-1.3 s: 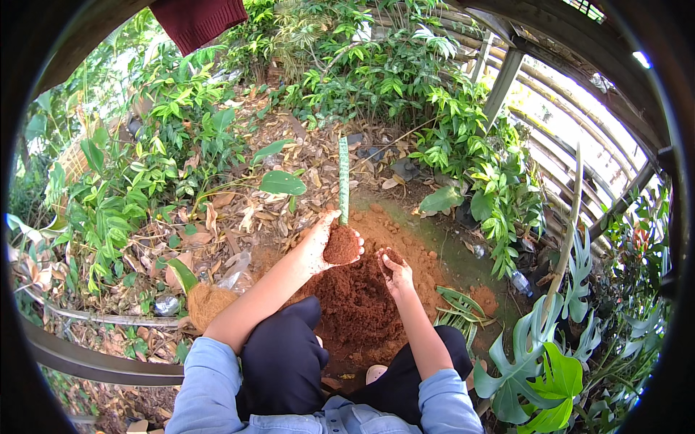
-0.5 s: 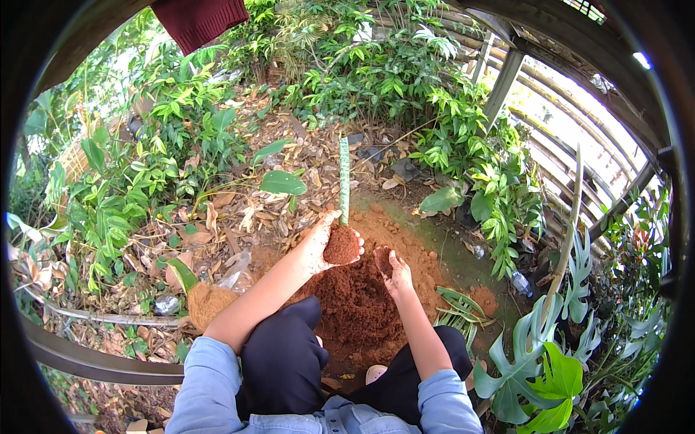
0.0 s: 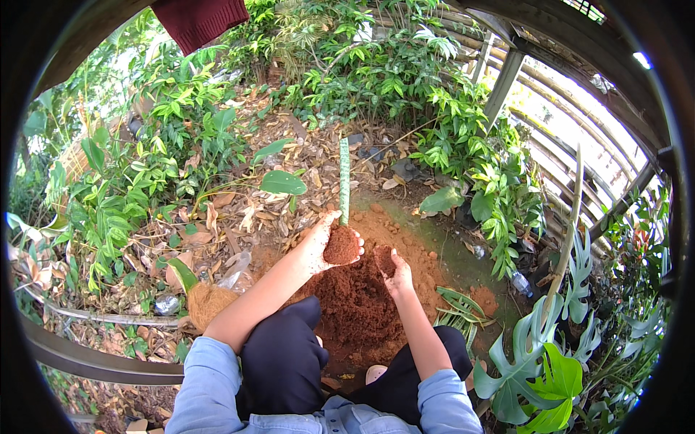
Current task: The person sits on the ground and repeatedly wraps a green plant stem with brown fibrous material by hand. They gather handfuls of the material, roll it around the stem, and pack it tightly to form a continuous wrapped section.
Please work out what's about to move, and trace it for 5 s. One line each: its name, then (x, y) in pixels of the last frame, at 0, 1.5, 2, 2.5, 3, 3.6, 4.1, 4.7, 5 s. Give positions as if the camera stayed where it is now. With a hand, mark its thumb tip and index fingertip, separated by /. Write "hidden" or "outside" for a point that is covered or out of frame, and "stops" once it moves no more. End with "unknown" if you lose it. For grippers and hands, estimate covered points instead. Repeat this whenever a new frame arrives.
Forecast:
green plant cutting with soil ball: hidden (347, 291) (351, 273) (354, 276) (355, 274) (362, 256) (364, 264) (353, 272) (348, 264)
clump of brown soil: (384, 260) (375, 289) (371, 288) (381, 270) (369, 272) hidden hidden hidden hidden
right hand: (396, 251)/(390, 249) (389, 285)/(380, 276) (384, 285)/(378, 275) (399, 268)/(387, 258) (381, 265)/(367, 262) (354, 263)/(354, 258) (354, 271)/(355, 265) (364, 262)/(364, 248) (341, 269)/(340, 263)

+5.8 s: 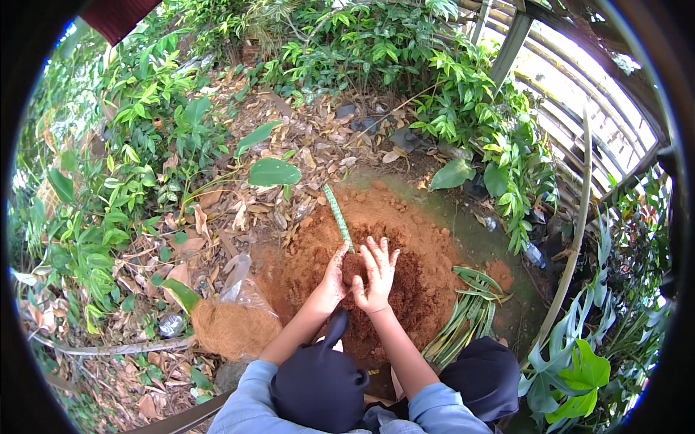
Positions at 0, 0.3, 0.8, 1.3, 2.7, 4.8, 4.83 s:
green plant cutting with soil ball: (353, 263) (361, 248) (393, 203) (374, 268) (379, 273) stops
left hand: (344, 246)/(363, 248) (356, 237)/(365, 243) (390, 186)/(402, 206) (365, 244)/(390, 247) (367, 248)/(380, 251) (366, 254)/(382, 264) (366, 254)/(381, 263)
right hand: (352, 275)/(359, 249) (357, 265)/(355, 254) (392, 234)/(390, 222) (370, 295)/(386, 265) (390, 278)/(394, 263) (367, 286)/(368, 279) (367, 285)/(368, 278)

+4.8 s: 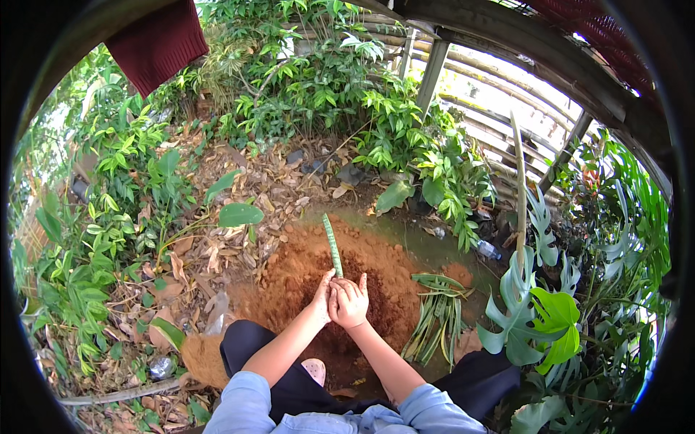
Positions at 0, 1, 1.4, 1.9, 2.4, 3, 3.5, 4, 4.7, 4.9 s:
green plant cutting with soil ball: (341, 283) (339, 280) (334, 276) (328, 275) (324, 278) (324, 285) (311, 287) (312, 279) (327, 273) (327, 271)
clump of brown soil: hidden hidden hidden hidden hidden (358, 304) (370, 285) (375, 272) (374, 281) (373, 278)
left hand: (328, 268)/(342, 273) (334, 274)/(347, 274) (329, 272)/(340, 272) (324, 265)/(333, 269) (320, 269)/(329, 272) (318, 275)/(328, 278) (303, 276)/(315, 278) (306, 269)/(317, 271) (323, 261)/(333, 264) (323, 260)/(333, 263)
right hand: (333, 289)/(333, 284) (343, 281)/(343, 273) (332, 285)/(339, 267) (351, 317)/(348, 309) (352, 321)/(349, 316) (354, 296)/(355, 296) (381, 269)/(371, 278) (386, 262)/(375, 258) (379, 270)/(377, 264) (375, 274)/(376, 262)

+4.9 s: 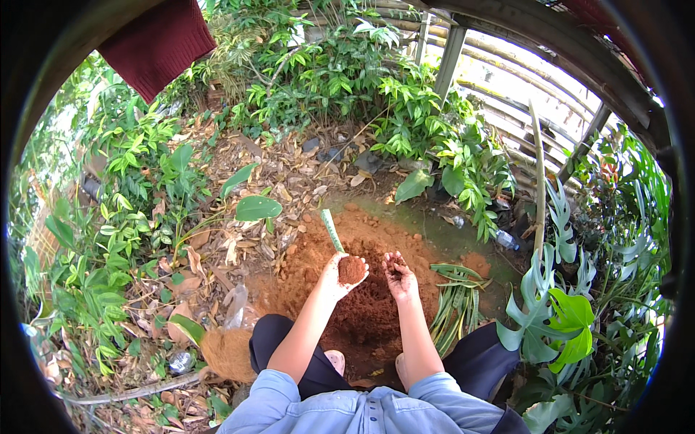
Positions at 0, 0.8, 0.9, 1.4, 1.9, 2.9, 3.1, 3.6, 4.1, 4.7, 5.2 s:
clump of brown soil: (394, 270) (388, 269) (386, 269) (383, 269) (384, 266) (389, 268) (387, 270) (382, 270) (381, 271) (382, 260) (395, 254)
right hand: (396, 266)/(397, 254) (388, 264)/(388, 253) (385, 265)/(387, 253) (389, 259)/(385, 253) (385, 265)/(387, 257) (393, 257)/(394, 256) (390, 258)/(393, 257) (387, 261)/(386, 257) (390, 259)/(385, 256) (383, 260)/(383, 249) (410, 244)/(399, 237)

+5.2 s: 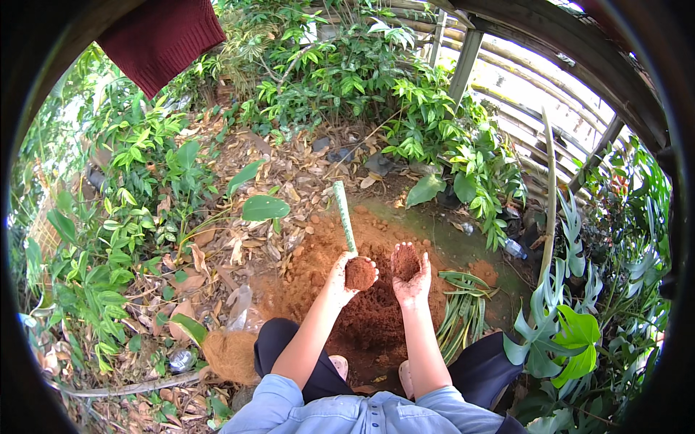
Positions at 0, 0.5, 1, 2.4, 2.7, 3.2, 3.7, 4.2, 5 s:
clump of brown soil: (405, 263) (410, 261) (401, 265) (381, 264) (371, 263) hidden hidden hidden hidden
left hand: (352, 252)/(366, 260) (354, 251)/(368, 258) (360, 258)/(375, 257) (351, 260)/(358, 260) (354, 259)/(367, 260) (344, 252)/(356, 242) (345, 256)/(356, 249) (338, 268)/(350, 264) (340, 249)/(354, 251)
right hand: (422, 253)/(410, 245) (422, 253)/(416, 241) (420, 257)/(406, 246) (396, 259)/(382, 254) (378, 260)/(369, 256) (355, 259)/(353, 243) (352, 264)/(349, 258) (344, 277)/(344, 269) (358, 274)/(360, 251)

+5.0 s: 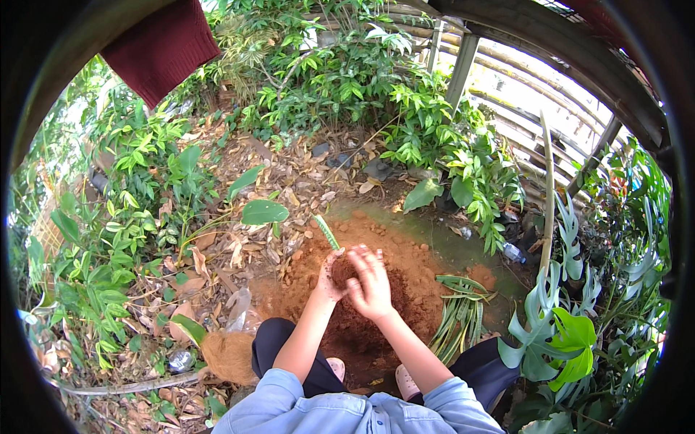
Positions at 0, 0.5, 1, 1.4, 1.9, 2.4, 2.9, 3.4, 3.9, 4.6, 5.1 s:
green plant cutting with soil ball: (343, 264) (345, 274) (348, 275) (349, 275) (353, 277) (356, 277) (347, 266) (349, 273) (356, 268) (351, 273) (359, 271)
left hand: (336, 252)/(349, 254) (339, 260)/(353, 258) (340, 262)/(355, 261) (341, 263)/(359, 264) (347, 262)/(360, 259) (350, 262)/(363, 262) (343, 259)/(357, 260) (332, 260)/(346, 261) (349, 256)/(366, 263) (336, 255)/(362, 273) (351, 255)/(375, 271)
right hand: (353, 277)/(354, 254) (367, 278)/(359, 267) (366, 282)/(363, 273) (360, 285)/(359, 276) (367, 270)/(363, 263) (367, 262)/(364, 257) (348, 275)/(346, 268) (337, 283)/(337, 278) (358, 283)/(356, 269) (341, 283)/(342, 278) (350, 284)/(351, 276)

